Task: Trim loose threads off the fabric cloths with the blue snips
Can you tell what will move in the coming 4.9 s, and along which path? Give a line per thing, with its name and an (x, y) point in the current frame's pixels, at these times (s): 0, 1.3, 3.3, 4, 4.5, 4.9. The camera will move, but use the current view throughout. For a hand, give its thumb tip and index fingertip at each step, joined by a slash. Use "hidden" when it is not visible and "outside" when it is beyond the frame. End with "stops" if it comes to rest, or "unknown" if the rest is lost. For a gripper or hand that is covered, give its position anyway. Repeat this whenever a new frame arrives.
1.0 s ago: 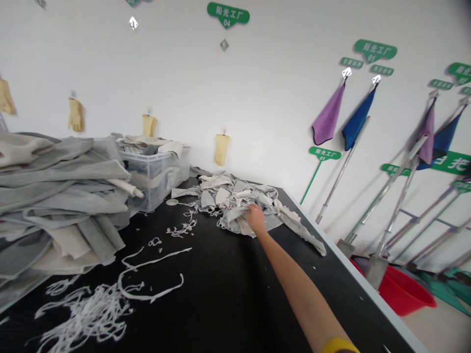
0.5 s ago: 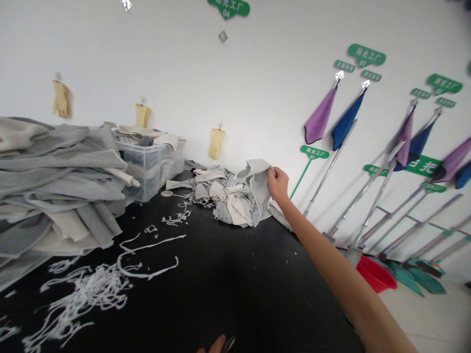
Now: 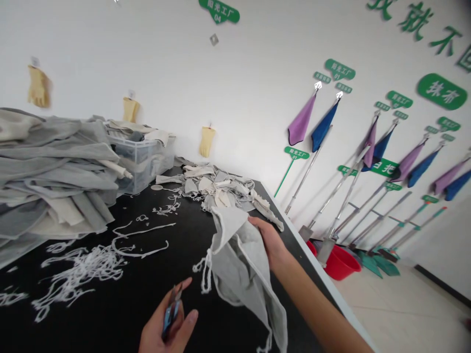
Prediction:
gray cloth with white hem: (243, 270) (221, 333) (253, 251) (209, 304) (218, 300) (218, 300)
blue thread snips: (172, 310) (193, 239) (151, 135) (186, 226) (189, 326) outside
left hand: (192, 304)/(183, 280) (215, 246)/(213, 244) (196, 161)/(206, 152) (201, 223)/(197, 226) (197, 331)/(197, 320) unknown
right hand: (247, 221)/(239, 224) (269, 278)/(248, 271) (358, 175)/(343, 173) (252, 229)/(257, 225) (278, 314)/(272, 305) outside

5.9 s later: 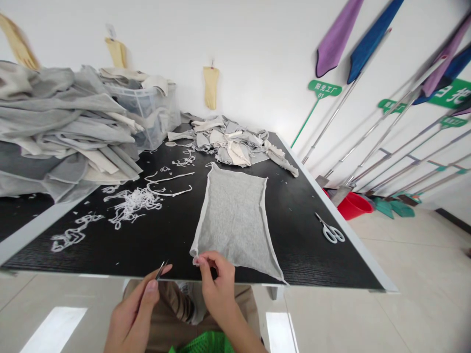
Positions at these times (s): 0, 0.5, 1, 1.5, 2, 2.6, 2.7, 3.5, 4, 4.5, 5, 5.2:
blue thread snips: (159, 273) (183, 273) (193, 266) (194, 261) (196, 261) (195, 259) (195, 260) (175, 271) stops
white thread piece: (196, 262) (204, 265) (202, 267) (201, 268) (202, 269) (202, 268) (198, 274) (217, 254) (149, 183) (132, 194) (134, 193) (126, 193)
left hand: (158, 281)/(164, 266) (179, 271)/(187, 279) (189, 263)/(190, 274) (194, 259)/(194, 271) (199, 258)/(199, 270) (197, 257)/(197, 270) (197, 256)/(197, 268) (179, 272)/(181, 261) (178, 272)/(184, 260) stops
right hand: (203, 260)/(196, 262) (209, 267)/(202, 268) (208, 271)/(201, 271) (207, 272)/(200, 274) (207, 273)/(201, 275) (207, 275)/(201, 276) (207, 276)/(201, 277) (222, 240)/(218, 240) (145, 176)/(144, 179) (137, 191)/(131, 191) (136, 191)/(136, 192) (137, 189)/(127, 193)

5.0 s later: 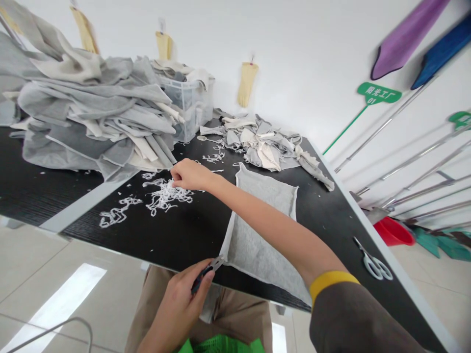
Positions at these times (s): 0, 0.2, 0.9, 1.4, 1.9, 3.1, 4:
blue thread snips: (208, 273) (208, 271) (207, 271) (207, 270) (205, 273) (317, 345) (314, 340)
left hand: (212, 275)/(216, 262) (211, 275)/(215, 262) (211, 274)/(213, 260) (210, 274)/(213, 261) (210, 274)/(213, 262) (315, 344)/outside (326, 340)/(327, 336)
right hand: (175, 183)/(176, 184) (176, 181)/(167, 183) (171, 182)/(171, 182) (166, 180)/(170, 179) (258, 197)/(250, 194) (338, 339)/(329, 335) (332, 342)/(323, 339)

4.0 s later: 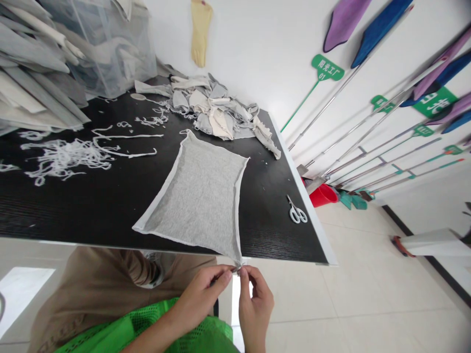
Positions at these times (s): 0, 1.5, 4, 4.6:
gray cloth with white hem: (202, 196) (202, 196) (210, 210) (194, 204)
blue thread snips: (227, 274) (182, 290) (136, 192) (196, 119)
white thread piece: (239, 269) (239, 248) hidden hidden
white thread piece: (183, 131) (183, 131) (196, 126) (205, 114)
left hand: (233, 271)/(241, 269) (186, 287)/(194, 280) (142, 190)/(155, 182) (204, 118)/(201, 121)
right hand: (243, 272)/(239, 272) (244, 245)/(245, 241) (195, 120)/(195, 123) (209, 110)/(210, 114)

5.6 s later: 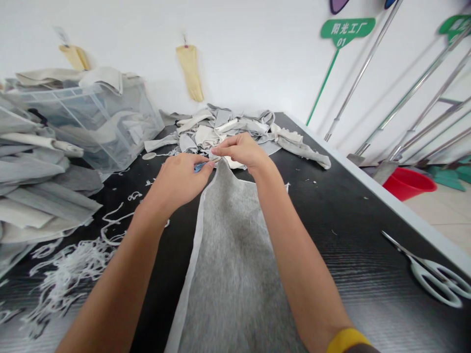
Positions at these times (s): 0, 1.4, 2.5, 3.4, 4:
gray cloth with white hem: (235, 265) (234, 265) (233, 265) (234, 266) (232, 277)
white thread piece: (213, 155) (212, 154) (210, 151) (210, 152) (210, 141)
right hand: (211, 152)/(215, 154) (209, 150)/(214, 154) (207, 148)/(211, 152) (207, 147)/(212, 151) (205, 138)/(213, 143)

